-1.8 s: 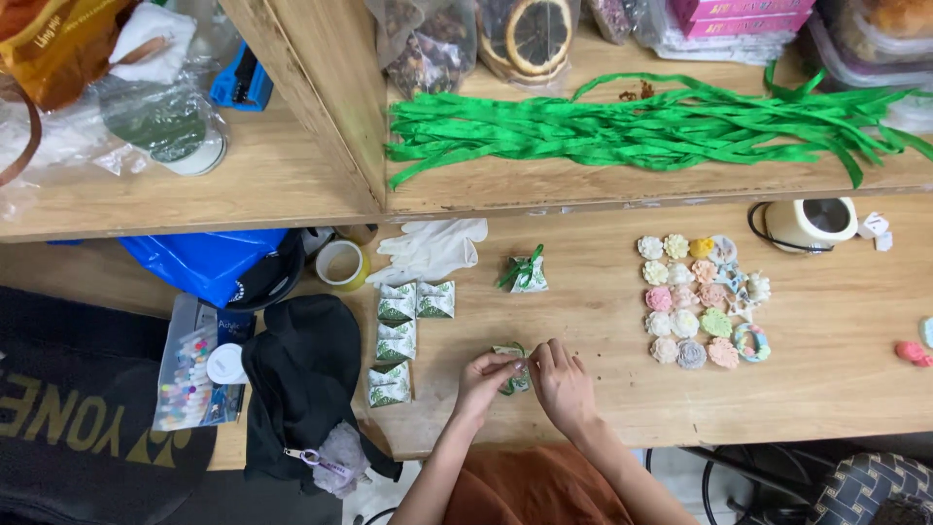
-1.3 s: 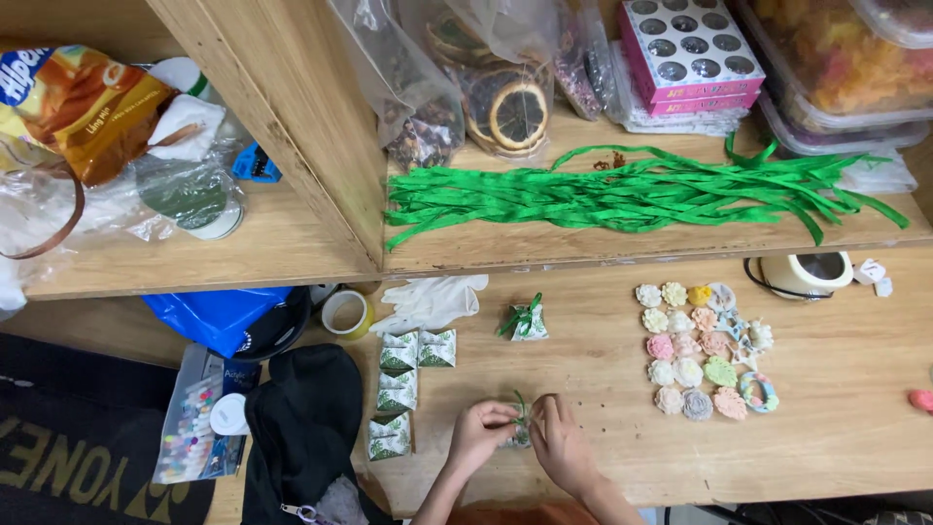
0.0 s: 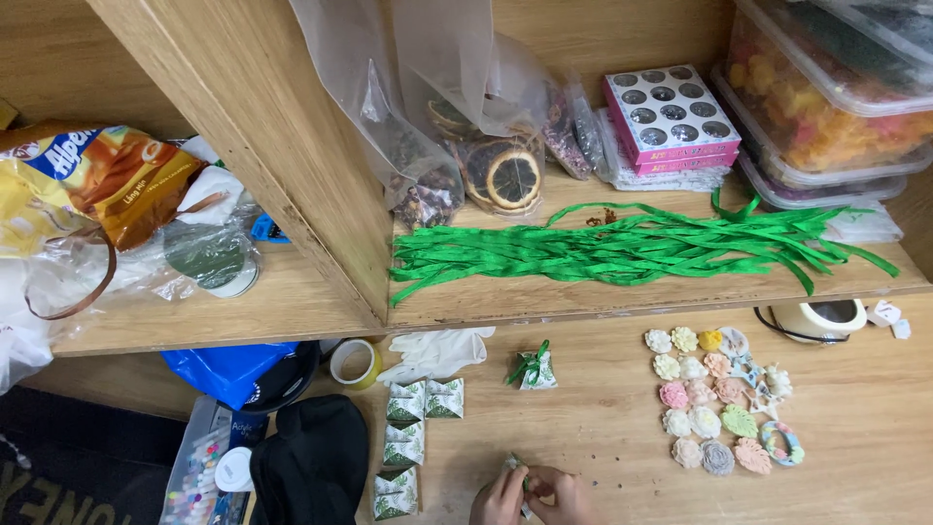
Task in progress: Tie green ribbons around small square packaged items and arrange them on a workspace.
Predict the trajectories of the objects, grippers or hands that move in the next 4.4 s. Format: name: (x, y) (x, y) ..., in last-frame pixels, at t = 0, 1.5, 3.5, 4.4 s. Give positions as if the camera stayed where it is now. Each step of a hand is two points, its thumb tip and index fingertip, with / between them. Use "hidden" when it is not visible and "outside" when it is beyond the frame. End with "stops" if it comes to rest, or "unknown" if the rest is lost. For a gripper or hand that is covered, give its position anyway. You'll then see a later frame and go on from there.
small white and green leaf-print box: (518, 478) (522, 466) (565, 379) (569, 378)
green satin ribbon: (522, 484) (520, 465) (568, 362) (571, 367)
left hand: (519, 489)/(521, 469) (505, 487)/(493, 460) outside outside
right hand: (531, 491)/(527, 472) (553, 462)/(556, 456) (565, 377)/(578, 361) (506, 253)/(502, 237)

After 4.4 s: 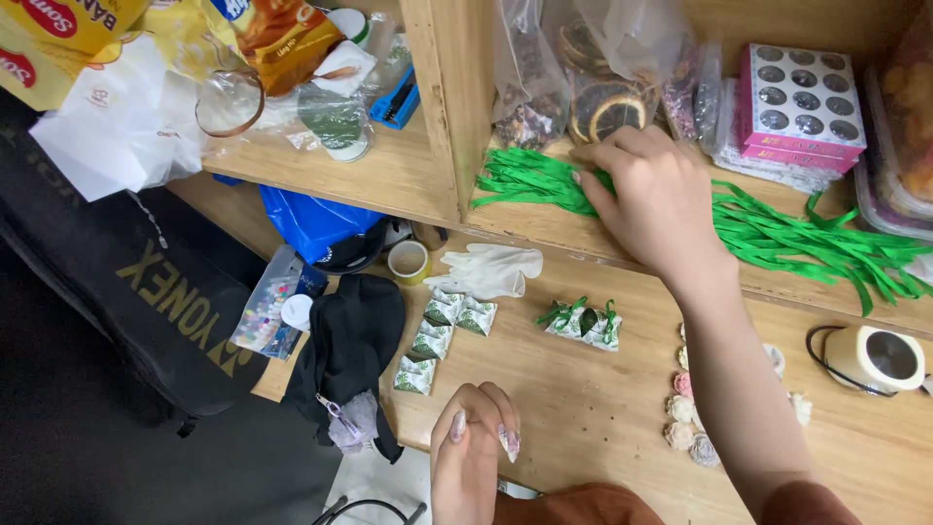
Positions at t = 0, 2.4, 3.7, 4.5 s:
small white and green leaf-print box: (415, 373) (415, 373) (415, 383) (538, 419)
green satin ribbon: hidden hidden (544, 440) (562, 430)
left hand: (459, 416)/(493, 433) (639, 221)/(624, 155) (408, 394)/(403, 379) (536, 426)/(525, 426)

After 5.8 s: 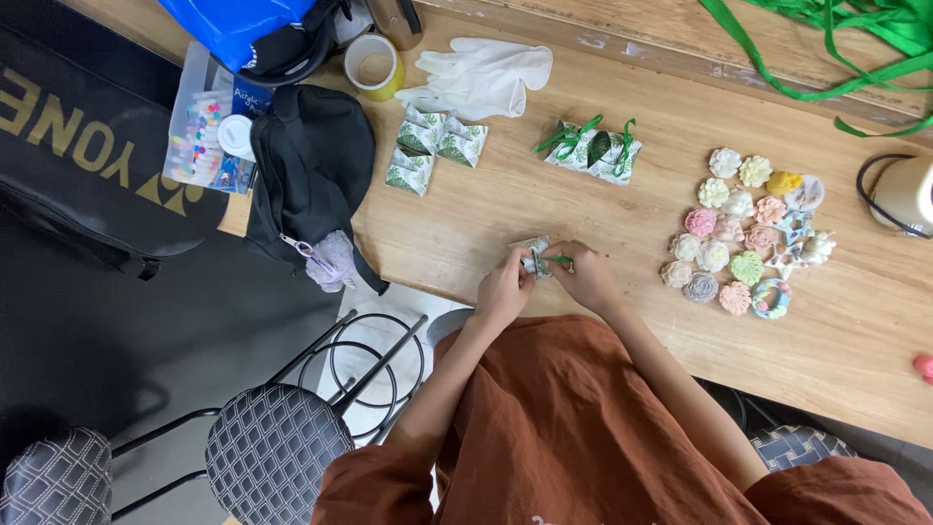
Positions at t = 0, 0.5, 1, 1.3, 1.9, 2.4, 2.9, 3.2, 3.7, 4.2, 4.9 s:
small white and green leaf-print box: (532, 257) (532, 255) (535, 258) (537, 258) (550, 255) (546, 256) (543, 242) (541, 249) (537, 262) (522, 253) (521, 239)
green satin ribbon: (551, 261) (551, 259) (547, 263) (557, 259) (552, 250) (553, 255) (549, 241) (548, 254) (537, 258) (535, 257) (514, 237)
left hand: (531, 276)/(527, 255) (532, 273)/(529, 256) (517, 267)/(515, 268) (500, 239)/(505, 244) (568, 254)/(568, 235) (564, 259)/(563, 249) (552, 249)/(551, 226) (538, 263)/(554, 238) (533, 257)/(533, 241) (530, 263)/(533, 245) (470, 254)/(441, 223)
right hand: (549, 265)/(544, 255) (547, 262)/(548, 256) (581, 265)/(581, 257) (622, 260)/(615, 253) (579, 249)/(583, 228) (572, 242)/(570, 241) (577, 252)/(575, 247) (569, 235)/(549, 231) (543, 263)/(536, 246) (553, 258)/(551, 250) (582, 258)/(592, 224)

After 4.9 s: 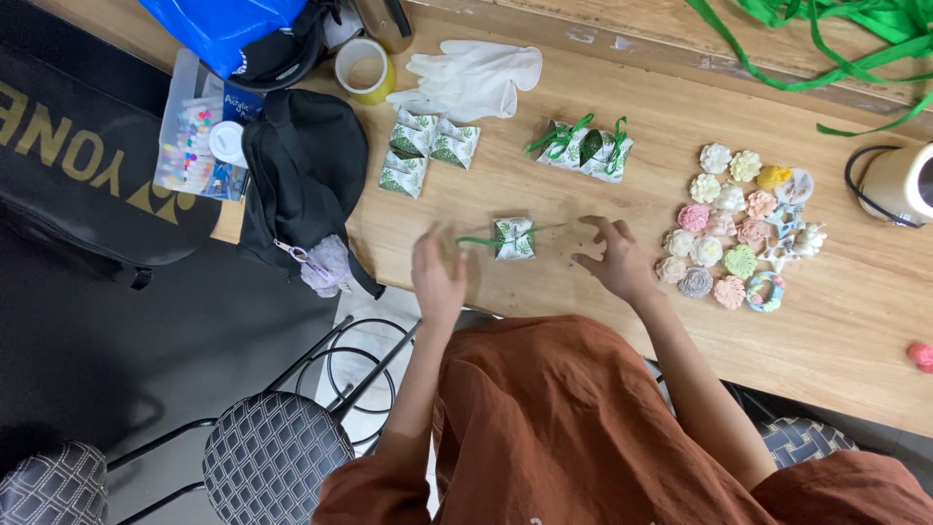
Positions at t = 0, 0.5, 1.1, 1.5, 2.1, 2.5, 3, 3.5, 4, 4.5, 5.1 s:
left hand: (463, 256)/(433, 226) (520, 264)/(507, 258) (504, 231)/(512, 235) (508, 240)/(512, 230) (506, 236)/(487, 227) (505, 235)/(508, 227) (521, 246)/(521, 240) (516, 253)/(520, 244) (513, 245)/(503, 232) (517, 245)/(515, 231) (516, 246)/(512, 244)
right hand: (575, 256)/(583, 222) (532, 248)/(532, 233) (531, 249)/(534, 245) (536, 245)/(529, 236) (529, 240)/(522, 235) (532, 234)/(524, 230) (523, 238)/(516, 230) (525, 239)/(523, 241) (525, 234)/(524, 236) (529, 233)/(532, 234) (528, 233)/(531, 232)

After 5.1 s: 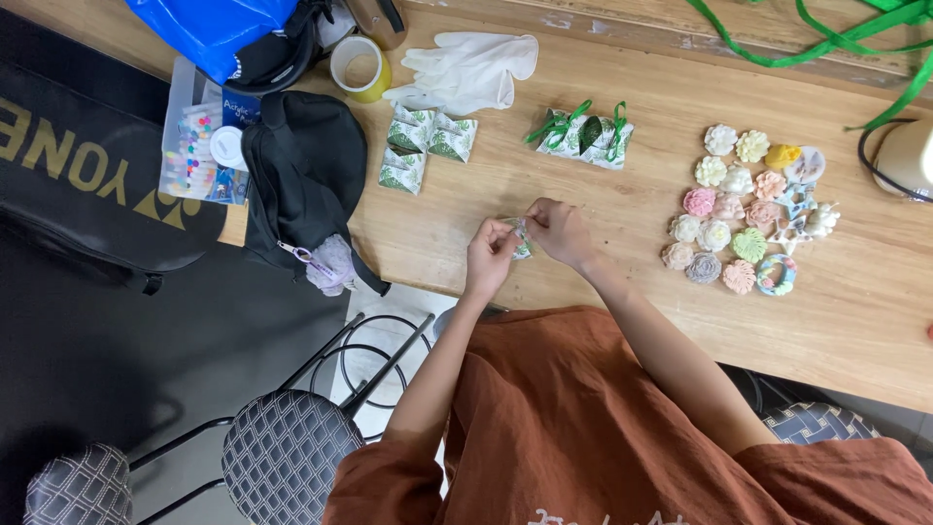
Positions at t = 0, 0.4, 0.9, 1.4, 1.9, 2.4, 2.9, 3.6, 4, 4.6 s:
small white and green leaf-print box: (516, 239) (514, 236) (514, 239) (510, 244) (506, 239) (504, 241) (505, 235) (501, 227) (587, 191) (649, 143)
green satin ribbon: (519, 232) (519, 228) (517, 232) (508, 237) (506, 232) (504, 228) (506, 227) (498, 228) (600, 191) (668, 133)
left hand: (515, 234)/(512, 232) (509, 229)/(508, 225) (508, 237)/(507, 222) (504, 242)/(500, 227) (498, 231)/(492, 217) (497, 230)/(492, 220) (489, 235)/(489, 232) (467, 248)/(459, 228) (462, 257)/(460, 242) (463, 266)/(462, 249)
right hand: (527, 221)/(530, 219) (529, 224)/(531, 221) (515, 250)/(509, 215) (508, 251)/(509, 236) (515, 243)/(510, 230) (509, 235)/(506, 223) (524, 229)/(528, 229) (507, 238)/(507, 219) (596, 205)/(601, 191) (659, 142)/(665, 147)

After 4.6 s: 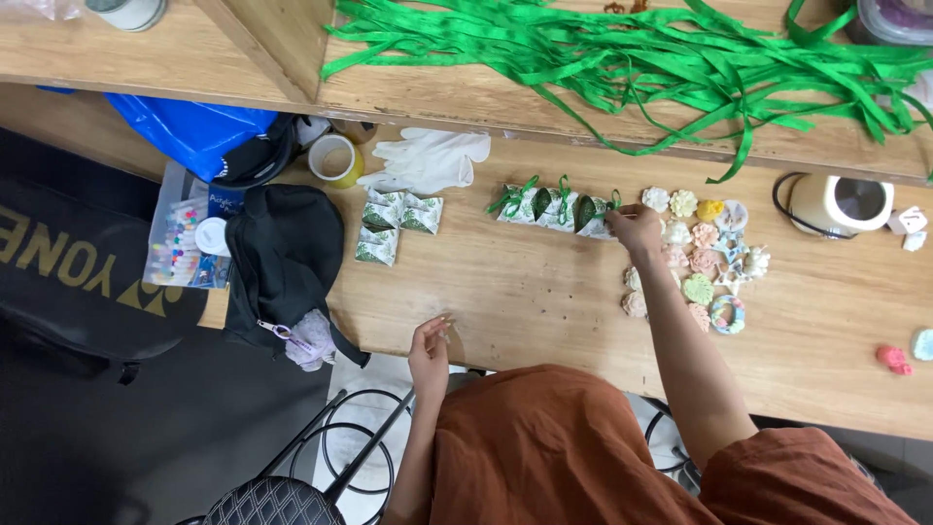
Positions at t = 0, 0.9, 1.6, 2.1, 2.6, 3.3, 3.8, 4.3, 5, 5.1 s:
small white and green leaf-print box: (376, 245) (382, 245) (491, 286) (502, 292) (496, 296) stops
green satin ribbon: hidden hidden hidden (782, 34) outside outside (656, 342) (566, 327) (532, 327) (533, 337)
left hand: (440, 336)/(439, 320) (376, 257)/(373, 234) (482, 285)/(482, 262) (498, 293)/(486, 264) (535, 287)/(529, 257) (662, 134)/(662, 23) (599, 231)/(616, 182) (538, 332)/(549, 324) (525, 340)/(527, 350) (519, 339)/(523, 342)
right hand: (609, 212)/(615, 216) (598, 275)/(610, 260) (760, 196)/(788, 169) (808, 8)/outside outside outside (719, 331)/(700, 334) (596, 315)/(575, 305) (525, 332)/(518, 328) (525, 331)/(521, 332)

